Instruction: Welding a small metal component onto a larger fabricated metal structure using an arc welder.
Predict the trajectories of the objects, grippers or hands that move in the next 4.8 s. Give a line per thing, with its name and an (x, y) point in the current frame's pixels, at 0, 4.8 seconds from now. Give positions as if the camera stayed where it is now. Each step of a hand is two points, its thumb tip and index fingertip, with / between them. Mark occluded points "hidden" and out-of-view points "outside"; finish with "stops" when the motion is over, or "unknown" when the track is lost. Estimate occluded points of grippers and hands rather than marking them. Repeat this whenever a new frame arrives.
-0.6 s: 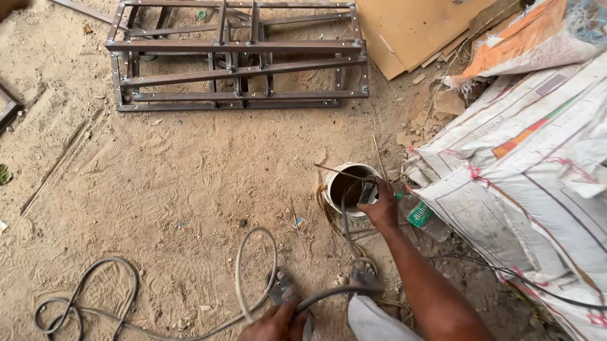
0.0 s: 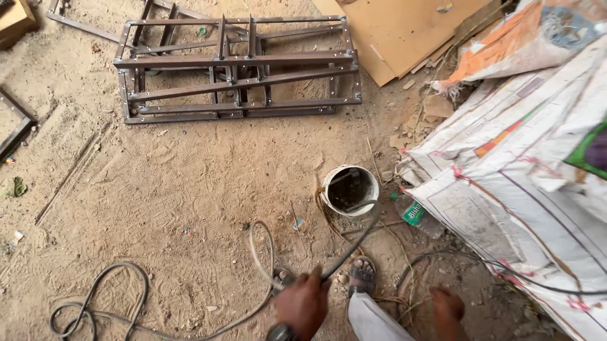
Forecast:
long grey welding cable: (327, 275) outside
left hand: (328, 279)/(319, 268) outside
right hand: (430, 286)/(434, 287) outside

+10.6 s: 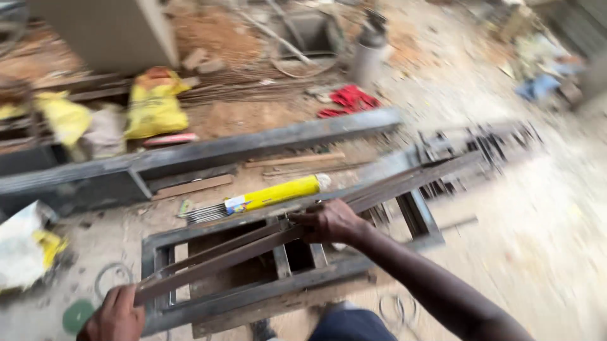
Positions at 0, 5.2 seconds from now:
right hand: (301, 232)/(288, 214) outside

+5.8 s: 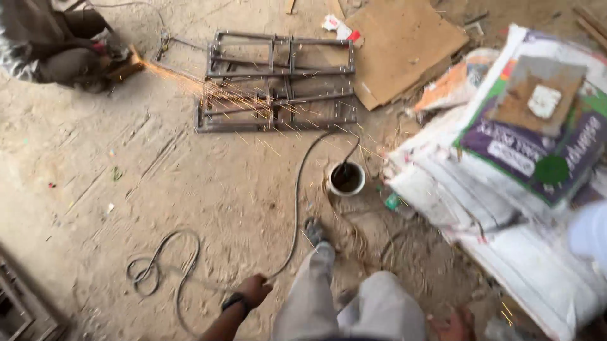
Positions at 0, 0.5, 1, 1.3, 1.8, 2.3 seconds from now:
black electrode holder: (341, 175) (341, 175) (338, 180) (338, 179) (351, 154) (367, 140)
long grey welding cable: (275, 275) (294, 179) (292, 158) (292, 145) (296, 132) (303, 125)
left hand: (272, 286)/(264, 285) (334, 162)/(329, 160) (332, 152)/(326, 149) (335, 146)/(333, 147) (325, 133)/(324, 133) (289, 115)/(294, 116)
right hand: (427, 316)/(444, 301) (362, 181)/(365, 181) (335, 164)/(340, 164) (335, 166)/(335, 165) (344, 136)/(344, 143) (370, 117)/(367, 118)

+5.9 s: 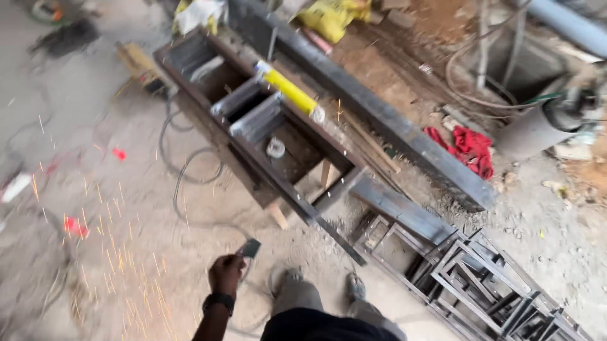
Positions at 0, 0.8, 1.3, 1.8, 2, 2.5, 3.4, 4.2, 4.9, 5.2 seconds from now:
black electrode holder: hidden (440, 201) (426, 202) (431, 205) (431, 205) (428, 202) (433, 204) (433, 204) (438, 205) (433, 204)
long grey welding cable: (242, 284) (403, 257) (409, 255) (402, 255) stops
small dark welding glass: (249, 250) (281, 221) (431, 180) (444, 185) (440, 185) stops
left hand: (240, 255)/(240, 258) (278, 244)/(265, 238) (400, 192)/(392, 175) (418, 194)/(400, 175) (416, 194)/(397, 175) (412, 193)/(393, 173) (414, 195)/(395, 174) stops

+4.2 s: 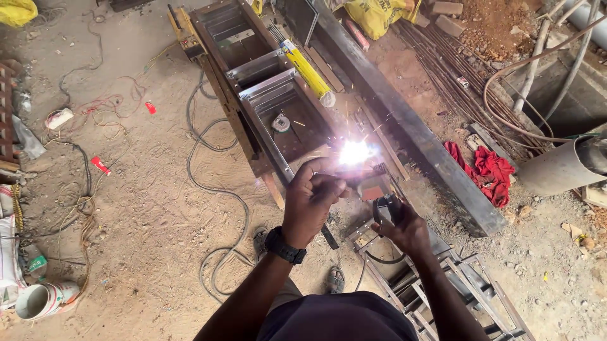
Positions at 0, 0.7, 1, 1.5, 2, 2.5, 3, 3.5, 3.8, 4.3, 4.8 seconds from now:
black electrode holder: (392, 208) (392, 209) (391, 209) (392, 209) (390, 210) (390, 210) (389, 210) (404, 206) (381, 228) (351, 214) (344, 212)
long grey welding cable: (367, 258) (368, 258) (366, 258) (369, 257) (368, 257) (369, 257) (367, 258) (375, 256) (283, 249) (285, 238) (287, 240)
small dark welding glass: (368, 182) (369, 182) (369, 182) (368, 183) (370, 182) (368, 182) (368, 181) (350, 169) (340, 146) (348, 134) (373, 183)
left hand: (341, 184)/(333, 163) (342, 184)/(334, 164) (342, 183)/(334, 164) (342, 183)/(334, 163) (344, 185)/(336, 164) (342, 184)/(334, 164) (343, 184)/(336, 163) (329, 176)/(324, 158) (315, 152)/(313, 139) (327, 135)/(325, 126) (353, 171)/(356, 161)
right hand: (374, 226)/(390, 203) (388, 214)/(388, 202) (373, 229)/(391, 207) (373, 227)/(388, 204) (372, 228)/(394, 201) (372, 230)/(391, 205) (370, 229)/(392, 202) (377, 230)/(406, 210) (369, 237)/(377, 233) (337, 214)/(345, 216) (328, 210)/(343, 209)

